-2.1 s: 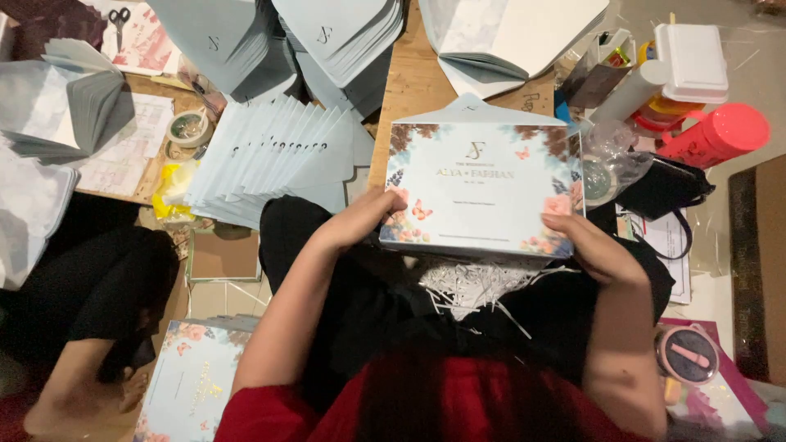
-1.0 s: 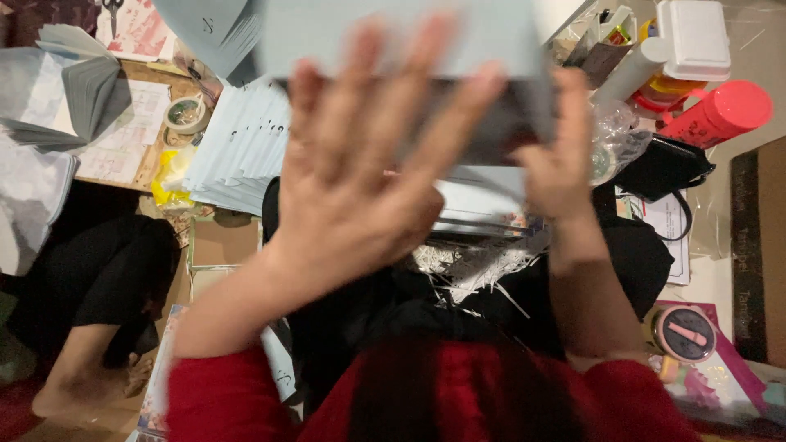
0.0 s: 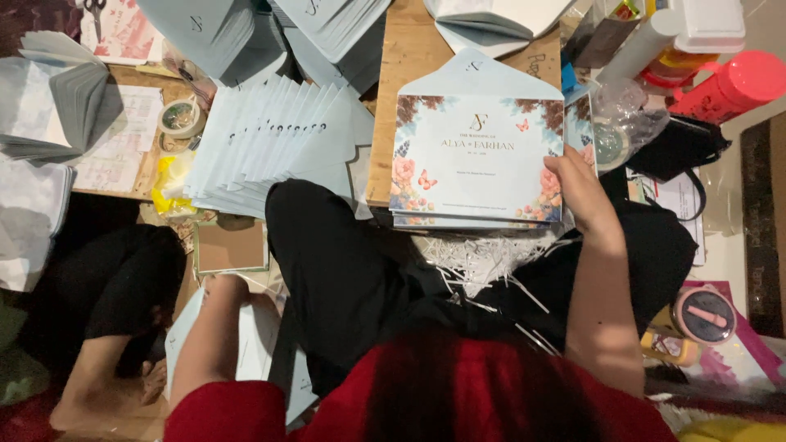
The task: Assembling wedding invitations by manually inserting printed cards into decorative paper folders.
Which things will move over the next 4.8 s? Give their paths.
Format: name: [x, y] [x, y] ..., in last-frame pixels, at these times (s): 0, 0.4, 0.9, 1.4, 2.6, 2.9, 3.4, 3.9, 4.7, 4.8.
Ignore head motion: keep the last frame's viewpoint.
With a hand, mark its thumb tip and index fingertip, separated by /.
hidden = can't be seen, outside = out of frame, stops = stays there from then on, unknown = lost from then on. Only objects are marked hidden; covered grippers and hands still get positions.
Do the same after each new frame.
stack of blue floral wedding envelopes: [249, 346] [243, 361] [236, 371] outside stops
stack of blue floral wedding envelopes: [476, 160] [476, 160] [471, 155] [504, 139] [91, 288] [183, 363] [164, 399] [192, 405] stops
left hand: [256, 300]/[236, 297] [245, 318]/[239, 303] [218, 318]/[229, 296] [393, 149]/[360, 80] [80, 345]/[60, 308] [170, 408]/[178, 401] outside/[180, 424] outside [332, 145]/[268, 107] [331, 149]/[272, 109]
right hand: [544, 156]/[547, 137] [547, 161]/[543, 143] [529, 153]/[526, 144] [564, 173]/[604, 125] [537, 150]/[531, 132] [525, 150]/[526, 138] [522, 149]/[524, 139] [518, 149]/[521, 139] [510, 151]/[515, 141] [507, 151]/[510, 141]

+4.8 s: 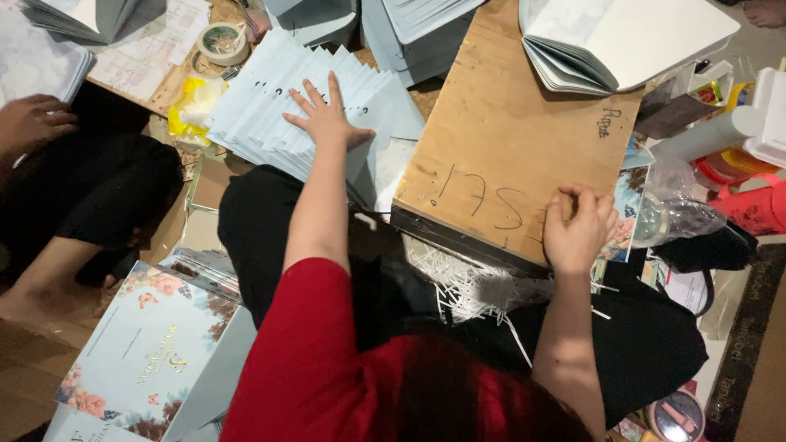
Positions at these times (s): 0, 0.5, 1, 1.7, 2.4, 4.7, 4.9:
stack of blue floral wedding envelopes: [350, 110] [382, 122] [524, 86] [557, 200] [549, 191] [581, 155] [534, 122]
left hand: [374, 135]/[328, 75] [393, 144]/[356, 110] [418, 143]/[434, 59] [509, 169]/[505, 133] [461, 175]/[469, 97] [442, 140]/[448, 97] [425, 128]/[425, 86]
right hand: [556, 203]/[562, 194] [549, 199]/[557, 192] [549, 201]/[552, 191] [616, 237]/[649, 213] [576, 234]/[591, 213] [638, 195]/[711, 179] outside

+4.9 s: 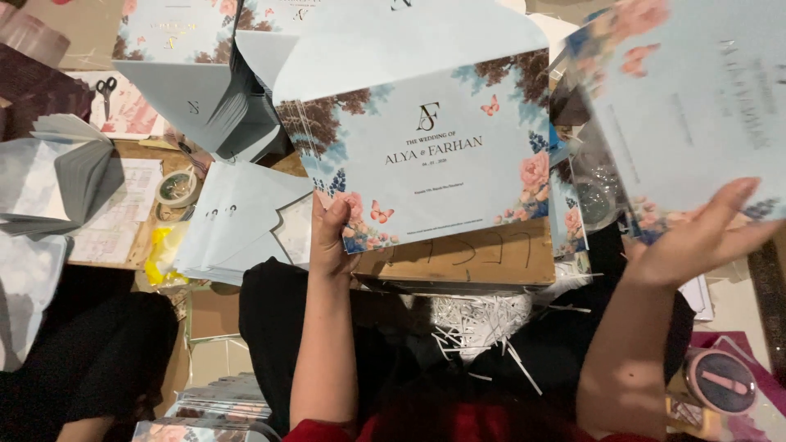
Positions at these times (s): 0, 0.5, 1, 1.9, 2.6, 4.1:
stack of blue floral wedding envelopes: [432, 166] [421, 157] [323, 115] [463, 166] [441, 160] [429, 151]
left hand: [347, 203]/[339, 166] [342, 202]/[331, 168] [262, 200]/[278, 198] [377, 202]/[351, 172] [357, 201]/[347, 172] [377, 188]/[363, 162]
right hand: [725, 183]/[782, 200] [719, 188]/[764, 195] [671, 185]/[705, 172] [635, 182]/[663, 160] [685, 182]/[738, 190] [695, 177]/[744, 188]

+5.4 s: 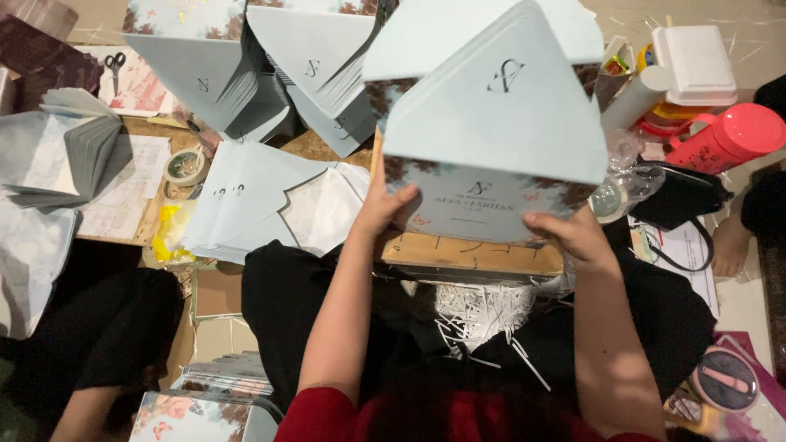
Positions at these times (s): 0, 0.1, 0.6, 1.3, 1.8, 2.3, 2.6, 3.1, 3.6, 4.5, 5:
stack of blue floral wedding envelopes: [485, 196] [483, 194] [477, 223] [478, 192] [376, 62] outside outside outside stops
stack of blue floral wedding envelopes: [252, 200] [252, 200] [252, 200] [252, 200] [252, 200] [252, 200] [251, 195] [256, 194] [178, 75] [499, 204] [488, 191]
left hand: [419, 190]/[384, 131] [414, 188]/[384, 126] [403, 206]/[369, 115] [397, 205]/[386, 145] [240, 169]/[224, 130] [249, 201]/[198, 181] [251, 211]/[191, 184] [242, 208]/[196, 190] [169, 182]/[86, 184] [424, 182]/[384, 119] [411, 203]/[400, 149]
right hand: [519, 227]/[534, 183] [526, 215]/[543, 179] [542, 236]/[563, 172] [540, 226]/[531, 203] [472, 108]/[478, 105] outside outside outside [463, 116]/[445, 123] [553, 218]/[594, 165] [545, 215]/[550, 182]

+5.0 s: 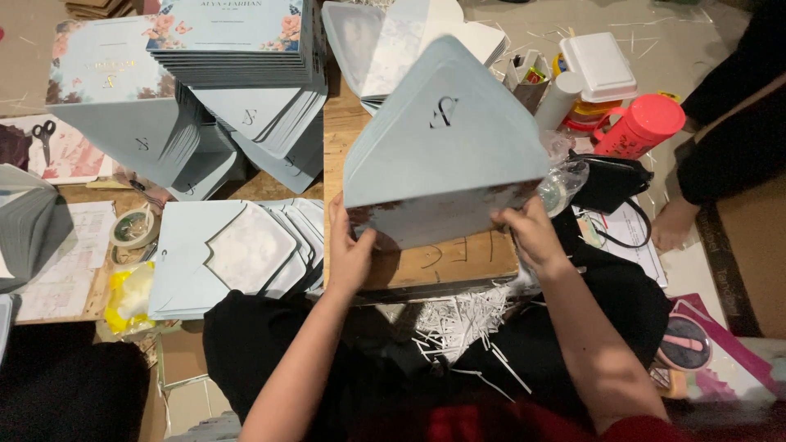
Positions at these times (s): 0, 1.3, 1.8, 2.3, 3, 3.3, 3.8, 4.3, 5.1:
stack of blue floral wedding envelopes: [440, 211] [437, 194] [437, 191] [440, 186] [416, 185] [393, 188] [425, 191] stops
left hand: [370, 234]/[351, 185] [331, 211]/[385, 226] [347, 219]/[358, 202] [335, 220]/[346, 195] [325, 229]/[335, 250] [328, 217]/[349, 220] [334, 225]/[341, 226] stops
right hand: [496, 224]/[496, 193] [504, 192]/[537, 140] [525, 185]/[538, 155] [520, 178]/[564, 145] [541, 178]/[595, 143] [576, 164]/[633, 152] [494, 198]/[546, 151] [498, 201]/[538, 159] [499, 201]/[538, 161]

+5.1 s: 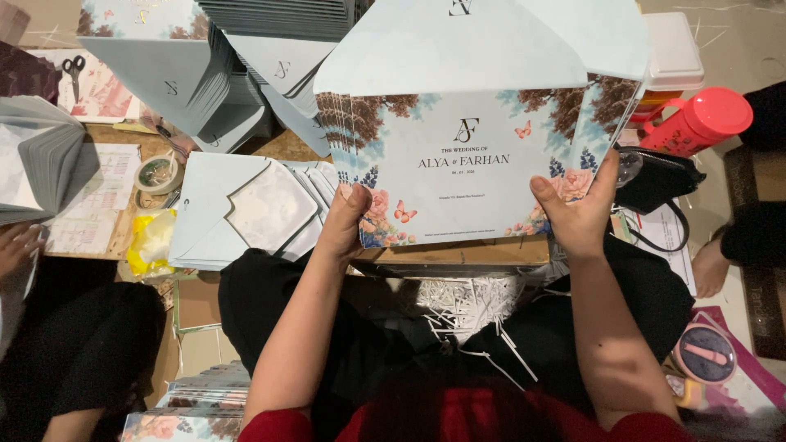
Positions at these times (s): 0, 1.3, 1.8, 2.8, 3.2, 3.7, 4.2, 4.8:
stack of blue floral wedding envelopes: [463, 166] [441, 158] [424, 146] [408, 126] [475, 152] [470, 149] [481, 153] [482, 191]
left hand: [362, 189]/[369, 189] [359, 192]/[364, 196] [353, 184]/[354, 195] [339, 174]/[333, 170] [269, 156]/[278, 153] [231, 163]/[249, 154] [246, 156]/[259, 145] [402, 196]/[374, 133]
right hand: [542, 184]/[594, 145] [679, 160]/[722, 164] [699, 165]/[738, 179] [678, 157]/[730, 180] [538, 181]/[575, 142] [549, 181]/[583, 139] [552, 182]/[585, 138] [543, 202]/[569, 162]

